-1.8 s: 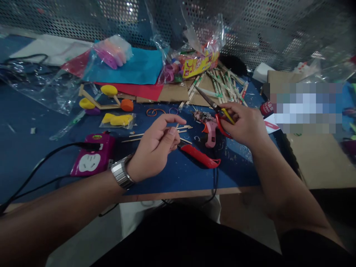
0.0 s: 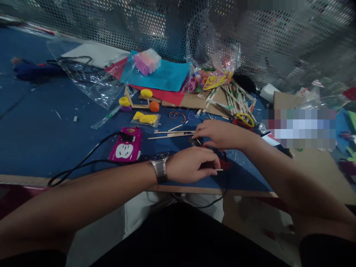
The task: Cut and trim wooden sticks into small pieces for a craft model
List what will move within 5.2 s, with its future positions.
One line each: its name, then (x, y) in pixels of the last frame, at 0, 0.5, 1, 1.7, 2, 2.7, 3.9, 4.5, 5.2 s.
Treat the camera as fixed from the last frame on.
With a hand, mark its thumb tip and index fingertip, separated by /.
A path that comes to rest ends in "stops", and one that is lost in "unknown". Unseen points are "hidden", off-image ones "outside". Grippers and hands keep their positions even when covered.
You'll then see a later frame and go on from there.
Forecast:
short wooden stick: (219, 170) (213, 147) (198, 125) (204, 133) (207, 138) (203, 138) (207, 140) (211, 138) (217, 148)
short wooden stick: (199, 142) hidden hidden (208, 139) (211, 138) (205, 138) (209, 140) (213, 138) (219, 148)
left hand: (218, 174)/(218, 173) (214, 151)/(219, 145) (201, 127)/(203, 121) (214, 130)/(206, 134) (217, 137)/(207, 137) (208, 135)/(204, 136) (221, 140)/(208, 140) (222, 142)/(210, 146) (222, 155)/(212, 159)
right hand: (204, 142)/(193, 141) (208, 140)/(204, 140) (214, 133)/(209, 134) (214, 135)/(206, 140) (212, 138)/(212, 144) (207, 147)/(207, 140) (203, 156)/(208, 125) (204, 154)/(212, 125) (207, 120)/(200, 119)

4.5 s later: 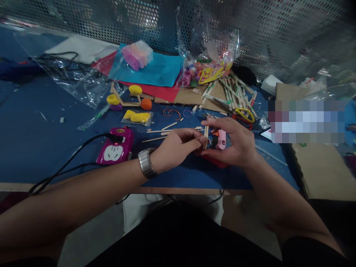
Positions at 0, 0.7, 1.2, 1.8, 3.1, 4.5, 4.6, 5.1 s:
short wooden stick: (205, 136) (212, 147) (216, 159) (211, 151) (202, 143) (203, 150) stops
short wooden stick: (207, 136) (214, 147) (217, 160) (213, 152) (203, 143) (206, 150) stops
short wooden stick: (170, 125) (170, 125) (170, 125) (196, 119) (206, 144) (208, 149) stops
left hand: (217, 142)/(205, 146) (217, 156)/(207, 159) (219, 171)/(211, 170) (217, 158)/(206, 161) (210, 145)/(199, 150) (214, 154)/(200, 157) (212, 154)/(200, 157) (218, 159)/(204, 154)
right hand: (199, 155)/(204, 122) (201, 117)/(193, 117) (172, 124)/(170, 123) (202, 123)/(195, 115) (199, 164)/(203, 125) (201, 167)/(201, 136) (200, 169)/(201, 135) (201, 166)/(202, 139)

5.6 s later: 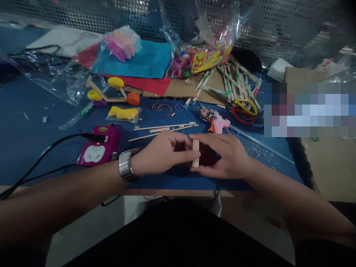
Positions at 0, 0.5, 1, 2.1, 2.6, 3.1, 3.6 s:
short wooden stick: (194, 152) (200, 141) (204, 131) (196, 144) stops
short wooden stick: (196, 152) (202, 141) (206, 131) (197, 144) stops
short wooden stick: (198, 152) (204, 141) (207, 131) (199, 144) stops
left hand: (204, 160)/(193, 157) (194, 142)/(188, 123) (187, 150)/(197, 125) (200, 148)/(192, 156) (200, 149)/(192, 157) (199, 148)/(190, 156) (201, 150)/(191, 157)
right hand: (190, 170)/(189, 138) (194, 155)/(197, 128) (196, 144)/(200, 122) (191, 161)/(189, 134) (192, 161)/(186, 136) (190, 164)/(188, 128) (191, 160)/(191, 134)

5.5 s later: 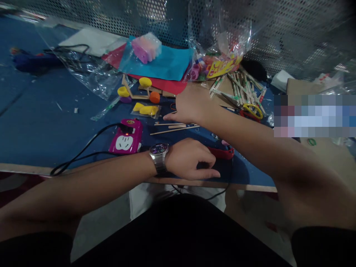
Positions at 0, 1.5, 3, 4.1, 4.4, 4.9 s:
red utility knife: (217, 153) (217, 153) (217, 153) (201, 130) (193, 130) (205, 141)
long thin wooden stick: (175, 130) (175, 130) (175, 130) (185, 135) (184, 137) (188, 144)
short flat wooden strip: (177, 127) (177, 127) (177, 127) (170, 139) (170, 141) (173, 145)
left hand: (220, 177)/(204, 173) (220, 177)/(204, 175) (218, 181)/(206, 178) (169, 142)/(165, 140) (169, 141)/(164, 142) (168, 146)/(167, 147)
right hand: (161, 118)/(177, 111) (180, 128)/(178, 128) (192, 130)/(194, 128) (205, 135)/(201, 132) (202, 136)/(196, 133) (213, 148)/(207, 143)

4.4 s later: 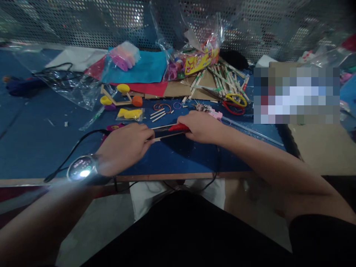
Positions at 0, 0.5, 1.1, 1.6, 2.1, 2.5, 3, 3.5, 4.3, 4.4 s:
red utility knife: (179, 128) (190, 137) (200, 139) (193, 138) (185, 135) (189, 134) (188, 142) (191, 143) stops
long thin wooden stick: (171, 135) (175, 142) (184, 147) (174, 143) (172, 143) (174, 142) (166, 142) (167, 143) (167, 147) (167, 147)
short flat wooden strip: (156, 140) (158, 144) (167, 149) (164, 149) (164, 149) (164, 149) (164, 149) (164, 149) (160, 150) (160, 150)
left hand: (154, 140)/(151, 143) (154, 146)/(154, 147) (166, 150)/(164, 149) (162, 154)/(155, 152) (160, 150)/(153, 159) (160, 146)/(152, 159) (152, 144)/(153, 139) (153, 147)/(156, 147) (156, 150)/(160, 150) (156, 150)/(160, 150)
right hand: (187, 132)/(181, 130) (197, 142)/(191, 138) (206, 145)/(200, 140) (199, 143)/(195, 139) (188, 141)/(184, 136) (189, 137)/(185, 131) (193, 145)/(186, 142) (198, 145)/(190, 142) stops

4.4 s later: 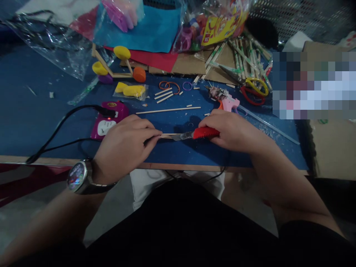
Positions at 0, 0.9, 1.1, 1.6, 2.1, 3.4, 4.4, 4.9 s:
red utility knife: (202, 133) (202, 125) (201, 130) (191, 134) stops
long thin wooden stick: (172, 134) (181, 134) (181, 134) (175, 135) (172, 135) stops
short flat wooden strip: (168, 137) (176, 137) (176, 137) (176, 137) (171, 136) stops
left hand: (160, 137)/(164, 137) (168, 138)/(170, 136) (169, 139)/(169, 136) (166, 138)/(168, 134) (181, 169)/(179, 148) (185, 166)/(180, 147) stops
right hand: (209, 136)/(201, 133) (195, 134)/(193, 131) (192, 136)/(191, 130) (188, 141)/(186, 134) (188, 141)/(186, 135) (193, 140)/(186, 136) stops

